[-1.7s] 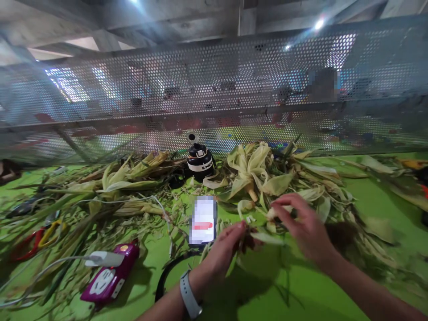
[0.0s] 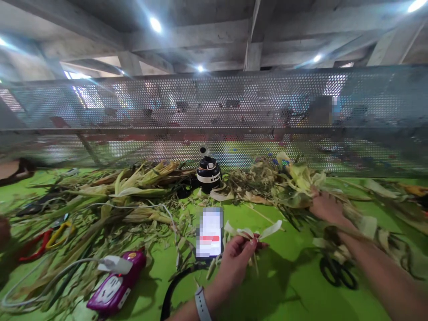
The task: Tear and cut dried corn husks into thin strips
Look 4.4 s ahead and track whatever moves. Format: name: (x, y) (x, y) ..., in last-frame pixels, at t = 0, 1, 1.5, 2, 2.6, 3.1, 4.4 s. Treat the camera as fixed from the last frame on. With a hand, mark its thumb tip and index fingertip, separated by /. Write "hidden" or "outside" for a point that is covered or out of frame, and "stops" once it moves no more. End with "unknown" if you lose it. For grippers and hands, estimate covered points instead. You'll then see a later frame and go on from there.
small bunch of pale corn husk strips: (254, 237) (258, 243) (259, 241) (260, 246) (260, 250) (260, 247) (251, 237)
large leafy corn husk with stem: (302, 184) (315, 191) stops
left hand: (258, 239)/(260, 241) (262, 247)/(263, 246) (260, 241)/(261, 245) (267, 248)/(257, 259) (275, 268)/(277, 258) (258, 245)/(263, 254) (255, 233)/(249, 231)
right hand: (313, 203)/(311, 188) (262, 208)/(257, 206) (272, 223)/(265, 226) (266, 241)/(274, 253) (260, 242)/(258, 247) (263, 233)/(264, 240) (264, 243)/(270, 252)

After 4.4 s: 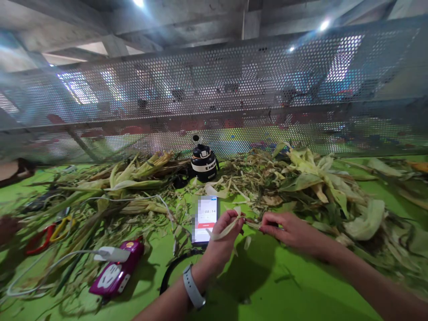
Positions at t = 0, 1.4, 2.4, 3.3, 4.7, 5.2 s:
small bunch of pale corn husk strips: (245, 223) (255, 230) (251, 223) (252, 230) (245, 221) (248, 226)
left hand: (248, 219)/(243, 217) (254, 228)/(256, 242) (249, 222)/(249, 222) (268, 251)/(267, 255) (241, 212)/(244, 220) (249, 219)/(250, 229)
right hand: (258, 227)/(264, 236) (262, 227)/(261, 231) (261, 227)/(263, 230) (251, 234)/(246, 227) (256, 224)/(264, 241) (252, 236)/(252, 242)

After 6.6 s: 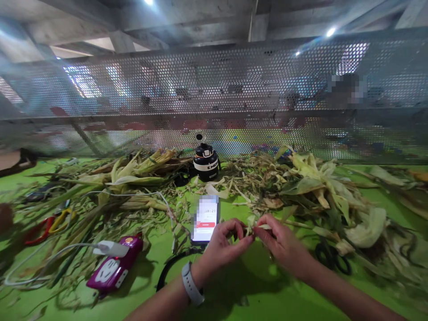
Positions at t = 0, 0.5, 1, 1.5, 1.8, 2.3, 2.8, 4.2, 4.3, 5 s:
small bunch of pale corn husk strips: (251, 229) (251, 228) (248, 221) (254, 221) (255, 227) (258, 229) (258, 235) (259, 233) (261, 232) (261, 230)
left hand: (253, 236)/(242, 241) (255, 234)/(252, 222) (252, 227)/(246, 219) (258, 225)/(248, 217) (254, 227)/(250, 217) (257, 242)/(259, 224) (261, 241)/(248, 206) (254, 225)/(259, 237) (263, 232)/(264, 238) (265, 239)/(266, 238)
right hand: (254, 228)/(256, 233) (253, 222)/(255, 228) (250, 221)/(255, 201) (264, 230)/(259, 226) (264, 237)/(258, 238) (261, 237)/(261, 239) (266, 237)/(264, 240) (275, 243)/(269, 242) (272, 244)/(266, 244) (264, 232)/(269, 234)

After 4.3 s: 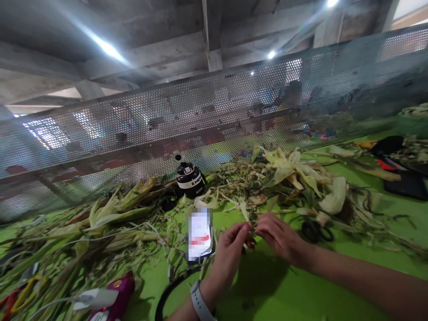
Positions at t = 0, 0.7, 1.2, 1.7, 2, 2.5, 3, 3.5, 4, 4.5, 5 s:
left hand: (250, 225)/(255, 231) (253, 231)/(255, 230) (250, 229)/(245, 227) (249, 227)/(245, 225) (247, 224)/(242, 220) (245, 222)/(243, 227) (244, 220)/(240, 226) (244, 226)/(239, 233) (255, 233)/(250, 238) (248, 223)/(239, 224) (257, 234)/(245, 235)
right hand: (260, 234)/(256, 235) (252, 225)/(259, 226) (252, 221)/(255, 217) (256, 218)/(255, 219) (254, 221)/(252, 212) (255, 220)/(256, 227) (253, 221)/(253, 210) (257, 230)/(254, 233) (255, 217)/(258, 217) (258, 214)/(257, 210) (258, 230)/(256, 229)

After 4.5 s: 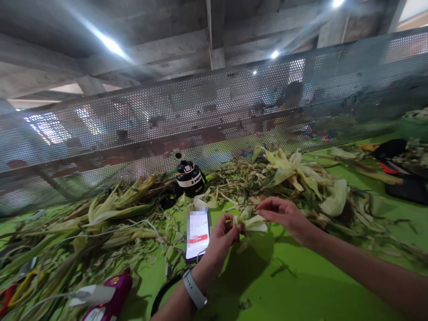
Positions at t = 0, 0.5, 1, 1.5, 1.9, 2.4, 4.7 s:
small bunch of pale corn husk strips: (245, 224) (251, 229) (251, 231) (252, 231) (253, 233) (254, 237) hidden
left hand: (247, 224)/(238, 224) (256, 234)/(244, 235) (259, 238)/(244, 236) (258, 238)/(245, 237) (257, 240)/(246, 238) (253, 249)/(251, 246) (245, 225)/(260, 240)
right hand: (258, 214)/(257, 210) (257, 230)/(255, 230) (254, 242)/(250, 223) (257, 244)/(245, 222) (255, 245)/(244, 215) (252, 237)/(252, 233) unknown

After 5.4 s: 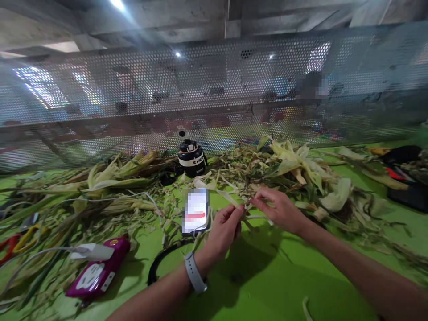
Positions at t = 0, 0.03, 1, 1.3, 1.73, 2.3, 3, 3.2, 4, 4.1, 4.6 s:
small bunch of pale corn husk strips: (245, 210) (245, 210) (242, 204) (242, 203) (240, 205) (234, 203) (246, 211) (251, 216) (260, 241) (263, 247) (250, 211)
left hand: (246, 204)/(241, 220) (245, 205)/(241, 221) (245, 204)/(235, 217) (245, 203)/(246, 212) (244, 202)/(251, 199) (234, 191)/(237, 189) (256, 213)/(254, 227) (260, 218)/(256, 233) (266, 229)/(268, 254) (270, 236)/(276, 258) (250, 208)/(255, 224)
right hand: (250, 200)/(255, 207) (251, 199)/(256, 206) (255, 196)/(260, 208) (256, 191)/(264, 204) (241, 218)/(247, 227) (245, 221)/(252, 227) (249, 203)/(246, 207) (249, 199)/(248, 202) (243, 212)/(245, 215) (242, 213)/(244, 216) (259, 195)/(261, 200)

